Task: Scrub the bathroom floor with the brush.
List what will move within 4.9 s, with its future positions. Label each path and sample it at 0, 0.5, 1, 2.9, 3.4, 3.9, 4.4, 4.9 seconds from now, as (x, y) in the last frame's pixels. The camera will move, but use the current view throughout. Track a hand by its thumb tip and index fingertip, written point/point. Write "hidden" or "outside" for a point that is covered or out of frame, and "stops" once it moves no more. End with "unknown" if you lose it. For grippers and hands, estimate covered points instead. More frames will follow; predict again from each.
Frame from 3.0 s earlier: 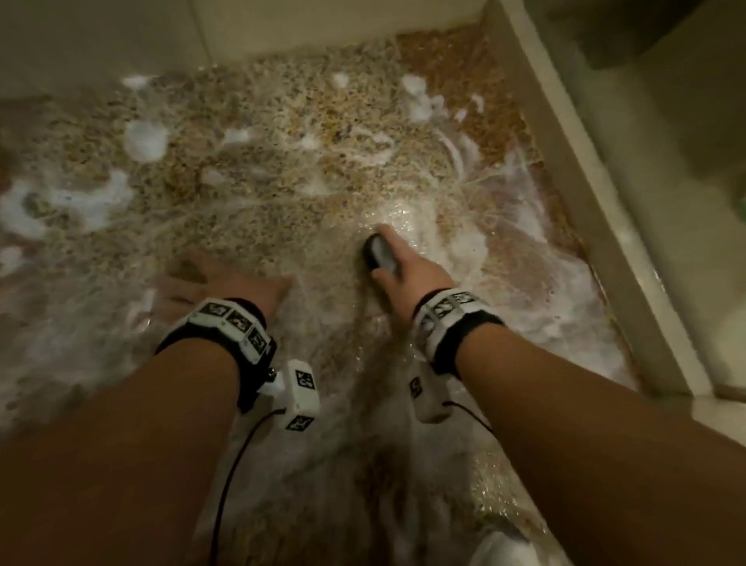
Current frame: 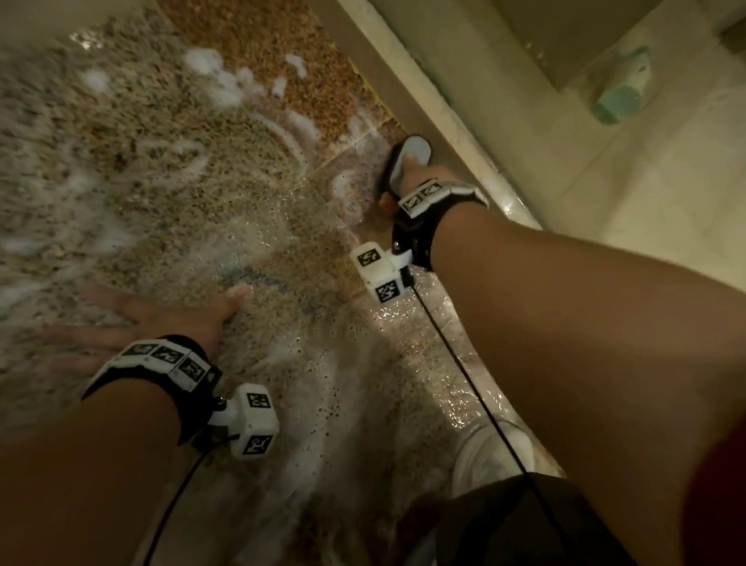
black and grey scrub brush: hidden (472, 227) (464, 224) hidden (375, 106) (391, 124) (236, 158) (204, 169)

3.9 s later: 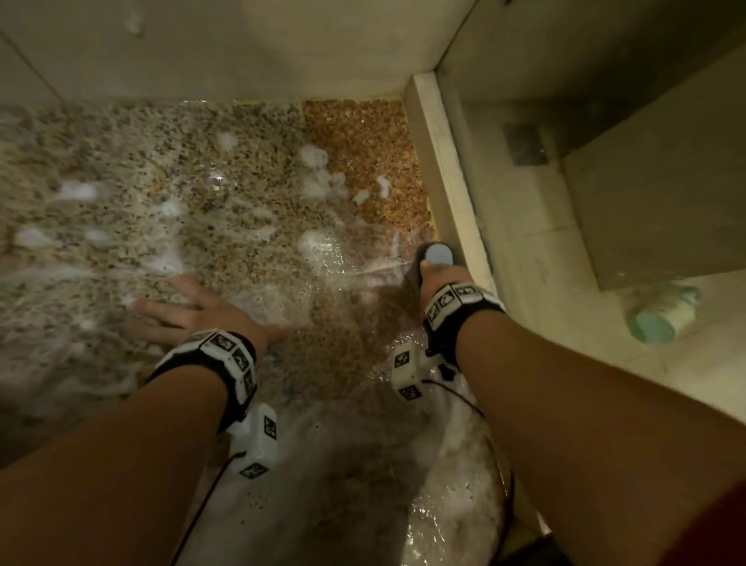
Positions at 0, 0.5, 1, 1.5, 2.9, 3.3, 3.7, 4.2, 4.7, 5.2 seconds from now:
black and grey scrub brush: (436, 265) (296, 242) (266, 240) (258, 208) hidden (440, 269) (399, 181) (298, 271) (285, 266) (299, 251)
left hand: (300, 321)/(168, 284) (292, 319)/(168, 277) (284, 321)/(163, 278) (207, 323)/(78, 275) (236, 298)/(91, 280) (231, 295)/(97, 268) (236, 293)/(94, 271) (217, 297)/(104, 274) (78, 373)/outside (125, 374)/outside
right hand: (426, 281)/(431, 257) (282, 235)/(312, 254) (253, 241)/(285, 245) (245, 210)/(257, 232) unknown

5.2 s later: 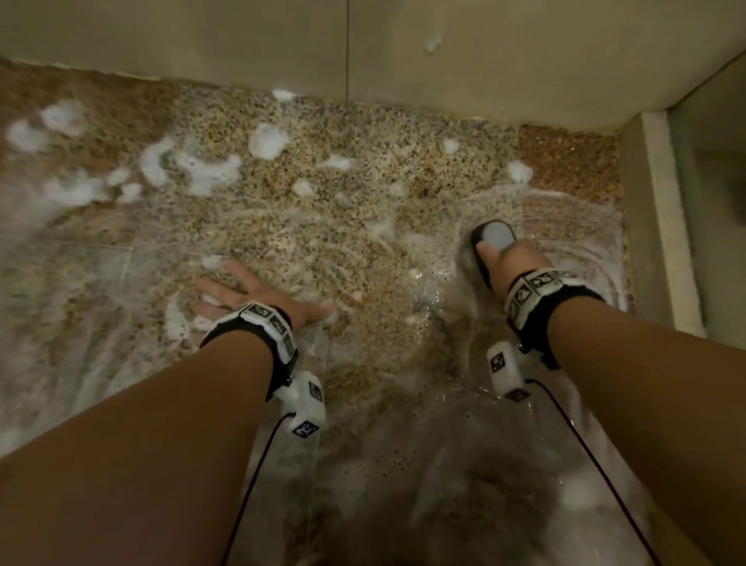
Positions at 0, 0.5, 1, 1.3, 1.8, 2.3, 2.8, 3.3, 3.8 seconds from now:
black and grey scrub brush: (494, 247) (363, 263) (367, 226) (421, 262) (378, 292) (377, 300) (374, 217) (448, 201) (357, 224)
left hand: (335, 306)/(225, 263) (338, 303)/(227, 262) (338, 300)/(224, 264) (340, 302)/(228, 263) (335, 302)/(225, 265) (332, 296)/(224, 264) (335, 288)/(227, 268) (334, 297)/(223, 267) (263, 309)/(177, 269)
right hand: (482, 240)/(505, 265) (360, 266)/(381, 267) (359, 227)/(381, 236) (407, 256)/(439, 266) (363, 292)/(396, 300) (365, 288)/(385, 309) (350, 205)/(388, 222) (429, 190)/(463, 211) (343, 220)/(379, 222)

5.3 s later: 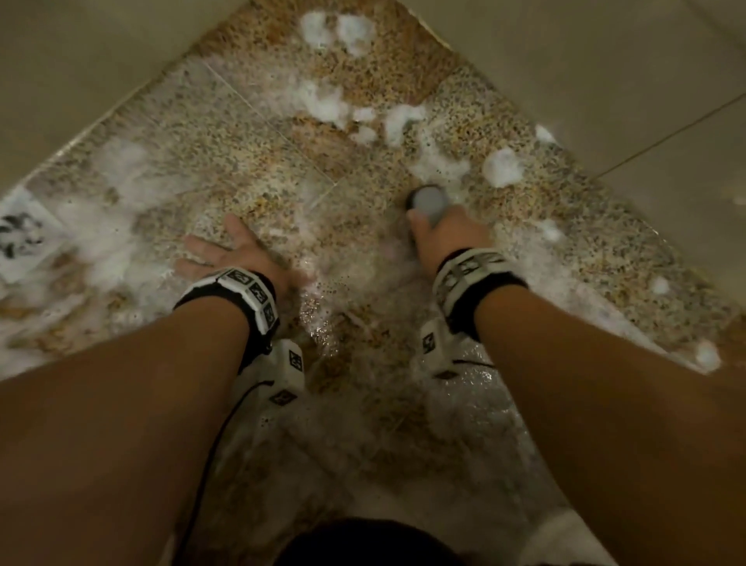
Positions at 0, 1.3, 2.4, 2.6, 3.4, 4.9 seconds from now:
black and grey scrub brush: (428, 211) (425, 229) (445, 243) (458, 217) (226, 184) (318, 47)
left hand: (308, 280)/(225, 215) (290, 274)/(209, 216) (303, 243)/(200, 186) (301, 244)/(202, 188) (214, 248)/(119, 201) (246, 187)/(124, 163)
right hand: (409, 213)/(438, 225) (399, 227)/(422, 249) (432, 236)/(465, 248) (440, 207)/(467, 238) (221, 179)/(256, 180) (305, 20)/(333, 55)

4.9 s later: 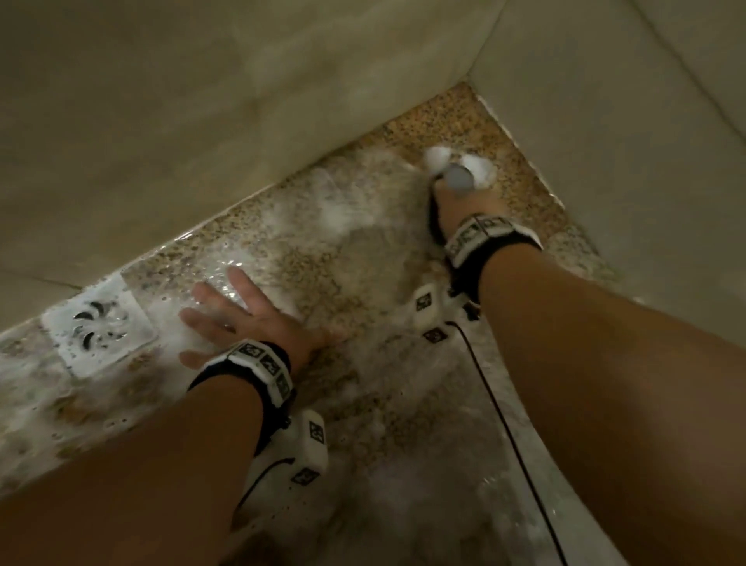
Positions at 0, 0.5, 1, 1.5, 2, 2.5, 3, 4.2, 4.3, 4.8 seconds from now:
black and grey scrub brush: (451, 195) (552, 308) (617, 417) (498, 294) (477, 308) (647, 460) (555, 383) outside outside (687, 471)
left hand: (353, 322)/(233, 270) (361, 333)/(239, 271) (400, 346)/(333, 271) (421, 376)/(353, 272) (417, 376)/(352, 271) (419, 380)/(358, 276) (513, 441)/(462, 326) (532, 455)/(464, 325) (509, 439)/(450, 317) (517, 456)/(471, 382)
right hand: (451, 176)/(459, 199) (544, 294)/(536, 299) (621, 404)/(610, 432) (487, 278)/(479, 294) (456, 302)/(472, 318) (651, 448)/(635, 484) (550, 385)/(561, 390) outside outside (699, 465)/(689, 472)

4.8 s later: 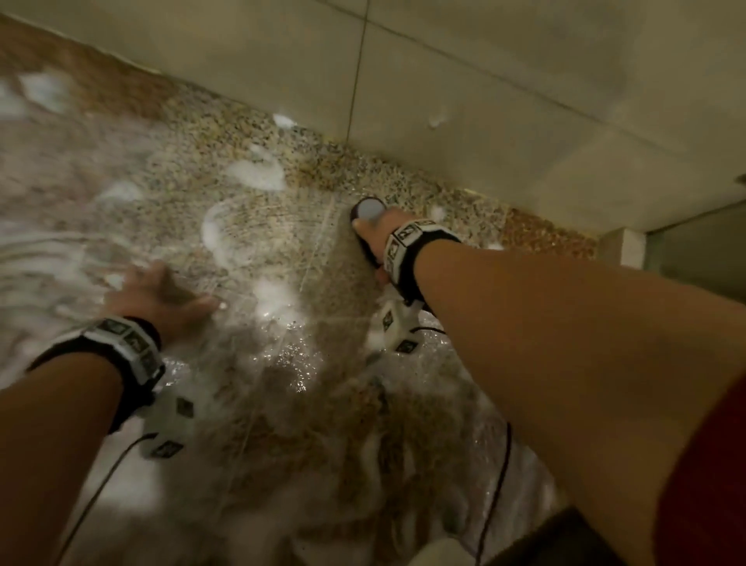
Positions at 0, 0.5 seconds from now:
left hand: (219, 301)/(160, 271) (293, 267)/(219, 241)

